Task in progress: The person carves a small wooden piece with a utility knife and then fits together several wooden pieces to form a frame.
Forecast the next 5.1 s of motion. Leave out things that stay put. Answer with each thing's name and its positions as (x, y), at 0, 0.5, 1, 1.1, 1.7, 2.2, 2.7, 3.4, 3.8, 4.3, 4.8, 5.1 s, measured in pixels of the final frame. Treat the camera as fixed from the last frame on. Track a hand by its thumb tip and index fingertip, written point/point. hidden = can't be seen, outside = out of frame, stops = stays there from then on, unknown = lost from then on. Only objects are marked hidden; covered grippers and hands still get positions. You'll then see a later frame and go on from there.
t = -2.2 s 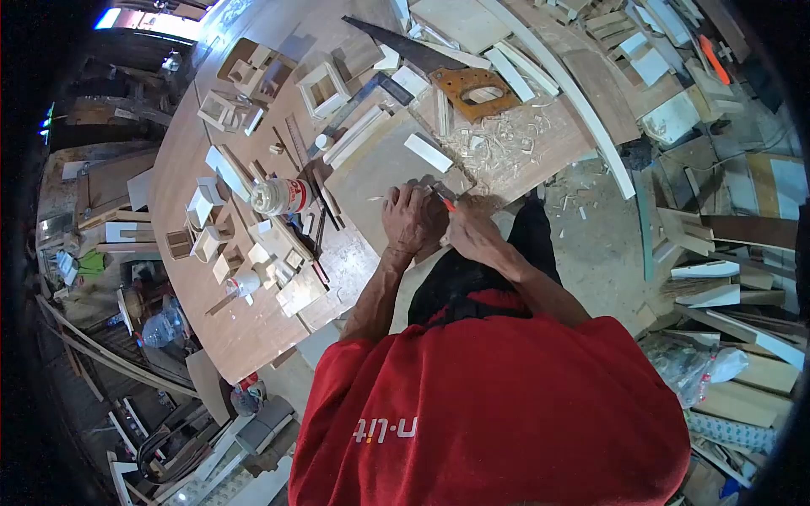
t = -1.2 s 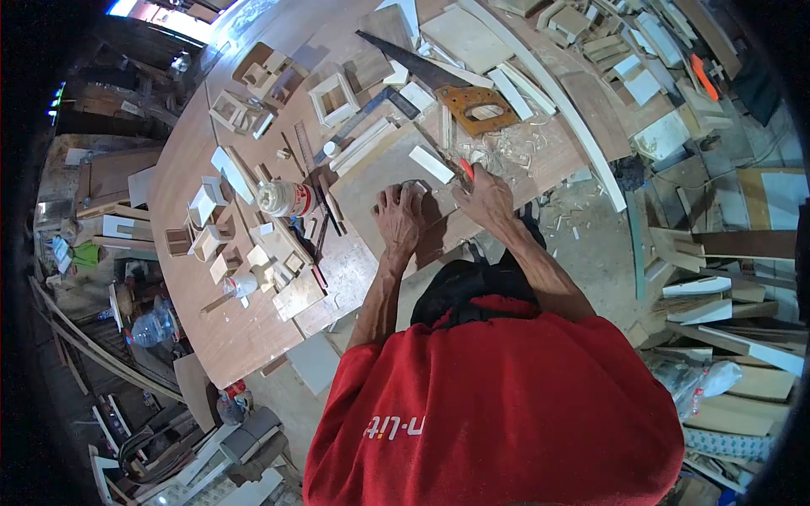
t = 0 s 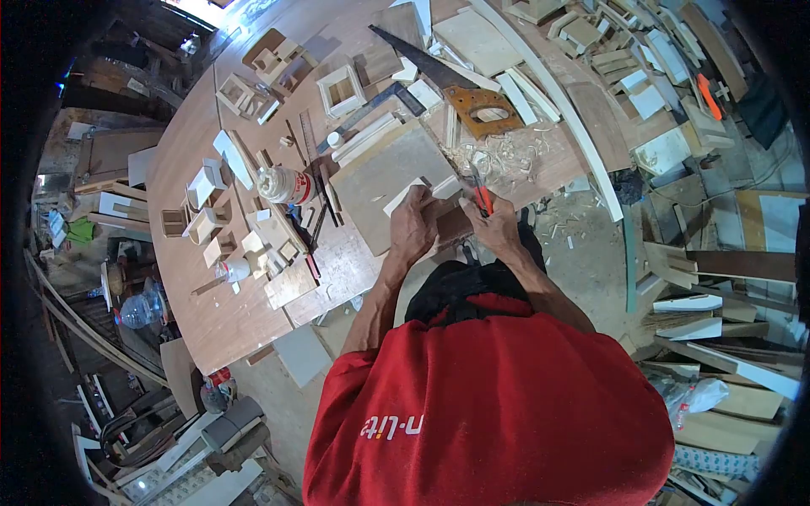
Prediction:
red utility knife: (485, 197) (473, 211) stops
right hand: (463, 203)/(467, 201) (470, 217)/(476, 214) (466, 220)/(470, 213) (465, 218)/(470, 211) (467, 220)/(473, 218) stops

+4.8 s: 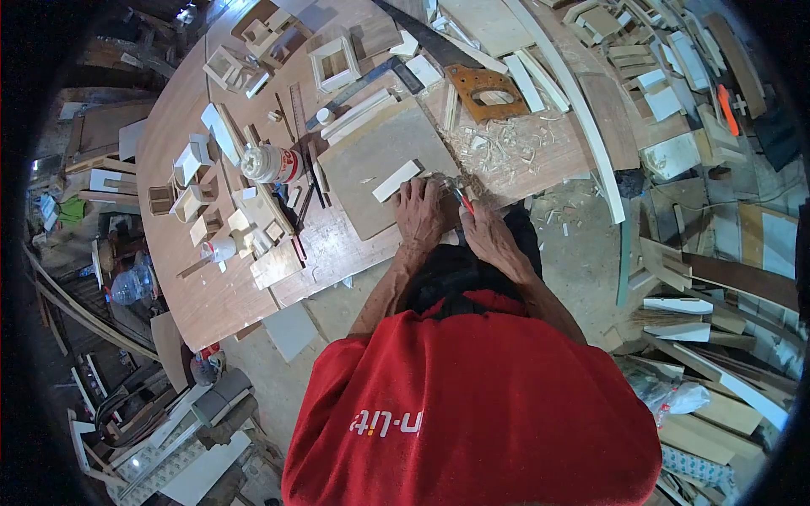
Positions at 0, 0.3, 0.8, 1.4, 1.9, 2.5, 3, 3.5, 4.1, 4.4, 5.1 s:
red utility knife: (467, 204) (467, 204) (463, 200) (459, 199) (457, 196) (466, 207) (462, 201) (458, 197) (462, 202) (463, 201) (474, 172)
left hand: (438, 199)/(437, 182) (439, 198)/(435, 183) (439, 203)/(435, 185) (444, 201)/(436, 187) (448, 202)/(439, 189) (448, 206)/(439, 189) (449, 204)/(435, 185) (444, 201)/(435, 188) (450, 206)/(440, 188) (445, 202)/(435, 185) (445, 195)/(455, 190)
right hand: (461, 219)/(467, 213) (464, 216)/(469, 212) (460, 215)/(469, 213) (460, 213)/(467, 215) (458, 209)/(463, 210) (466, 219)/(473, 219) (459, 209)/(467, 204) (456, 208)/(463, 209) (459, 214)/(464, 212) (463, 215)/(470, 215) (455, 176)/(458, 177)

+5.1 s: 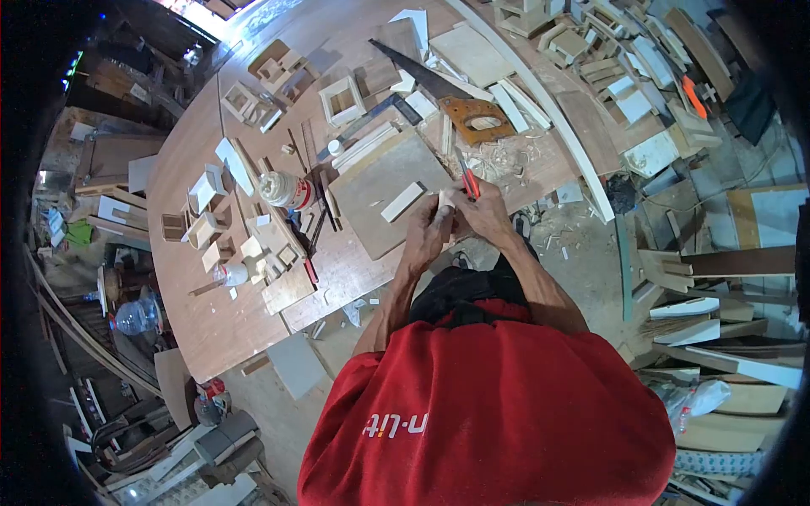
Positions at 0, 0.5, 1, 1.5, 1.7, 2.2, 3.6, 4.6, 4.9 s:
red utility knife: (471, 183) (474, 191) (479, 184) (493, 187) (487, 190) (474, 213) (467, 217) (468, 176) (467, 183)
small pale wooden slat: (444, 202) (442, 201) (447, 190) (461, 203) (454, 203) (447, 204) (444, 198) (431, 195) (425, 194)
left hand: (448, 206)/(456, 202) (439, 208)/(441, 195) (444, 206)/(423, 181) (461, 220)/(437, 195) (456, 220)/(444, 199) (447, 219)/(438, 203) (444, 209)/(439, 199) (433, 209)/(414, 184) (436, 205)/(424, 184)
right hand: (455, 188)/(457, 190) (454, 195)/(449, 195) (458, 199)/(452, 191) (472, 198)/(469, 196) (470, 202)/(471, 205) (473, 220)/(475, 212) (467, 225)/(473, 228) (445, 177)/(444, 176) (445, 188)/(444, 190)

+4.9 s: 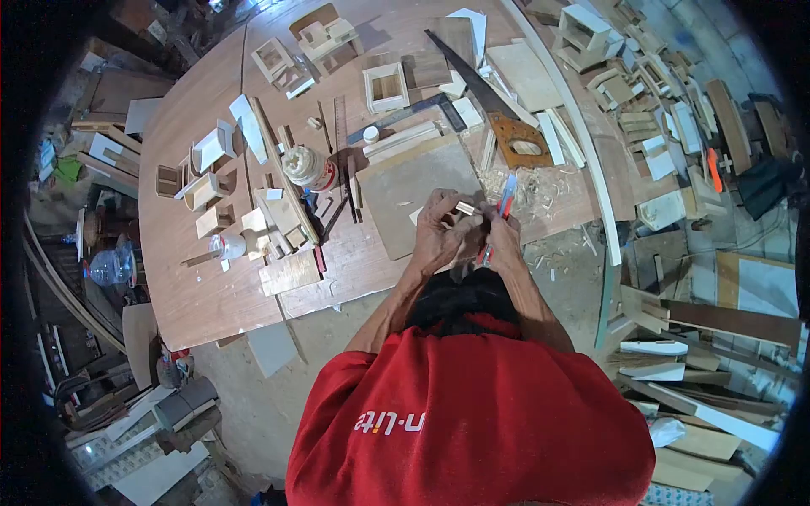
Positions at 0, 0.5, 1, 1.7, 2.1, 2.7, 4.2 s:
red utility knife: (504, 206) (490, 209) (493, 215) (491, 217) (495, 229) (491, 239) (485, 236)
small pale wooden slat: (464, 209) (458, 189) (460, 196) (453, 199) (476, 219) stops
left hand: (478, 224)/(471, 202) (468, 199)/(458, 180) (476, 205)/(457, 184) (461, 204)/(450, 189) (477, 231)/(475, 219) (474, 236)/(468, 218) (471, 236)/(467, 217)
right hand: (483, 206)/(479, 207) (479, 210)/(474, 219) (481, 215)/(474, 228) (476, 220)/(473, 224) (489, 236)/(492, 226) (487, 256)/(487, 240) (485, 243)/(490, 244)

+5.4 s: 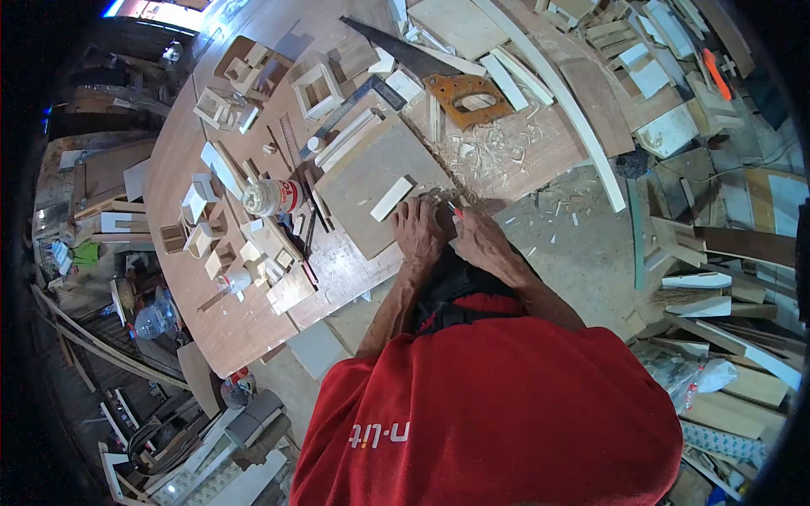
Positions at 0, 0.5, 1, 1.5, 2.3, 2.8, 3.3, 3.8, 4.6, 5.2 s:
red utility knife: (457, 213) (455, 213) (451, 209) (473, 194) (471, 186) (461, 191) (463, 193) (449, 179) (464, 167) (522, 123)
small pale wooden slat: (391, 199) (391, 199) (391, 199) (401, 182) (359, 181) stops
small pale wooden slat: (437, 199) (436, 197) (435, 197) (413, 190) (412, 192) (412, 193) (412, 199) (361, 179) (364, 186) (364, 186)
left hand: (438, 214)/(432, 200) (443, 213)/(433, 197) (443, 216)/(432, 201) (408, 205)/(408, 180) (403, 196)/(388, 172) (404, 187)/(404, 180) (395, 196)/(393, 187) (355, 192)/(348, 172) (438, 192)/(432, 178) (422, 196)/(419, 183)
right hand: (456, 221)/(466, 223) (454, 222)/(463, 222) (452, 222)/(461, 224) (466, 200)/(474, 204) (462, 194)/(468, 190) (435, 204)/(436, 193) (444, 207)/(436, 199) (456, 190)/(455, 180) (468, 148)/(462, 153) (528, 126)/(531, 120)

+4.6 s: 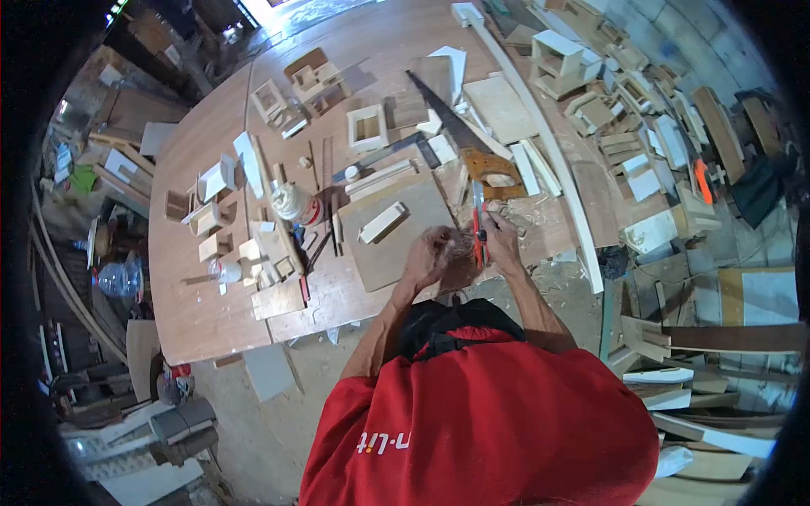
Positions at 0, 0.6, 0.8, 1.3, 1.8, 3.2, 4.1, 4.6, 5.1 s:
red utility knife: (478, 230) (532, 206) (533, 207) (537, 243) (537, 243) hidden hidden hidden hidden
hand saw with wooden handle: (463, 139) (463, 139) (463, 139) (463, 139) (463, 139) (463, 139) (463, 139) (458, 127) (471, 117)
left hand: (451, 246)/(448, 233) (437, 246)/(437, 234) (427, 246)/(426, 236) (422, 244)/(420, 233) (393, 251)/(385, 236) (384, 235)/(373, 218) (392, 238)/(371, 219) (373, 220)/(354, 205) (368, 212)/(351, 199)
right hand: (485, 216)/(478, 220) (535, 210)/(539, 206) (538, 209)/(541, 204) (530, 193)/(531, 192) (447, 151)/(455, 150) (406, 125)/(405, 97) (401, 146)/(399, 137) (448, 126)/(449, 115) (439, 126)/(449, 104)

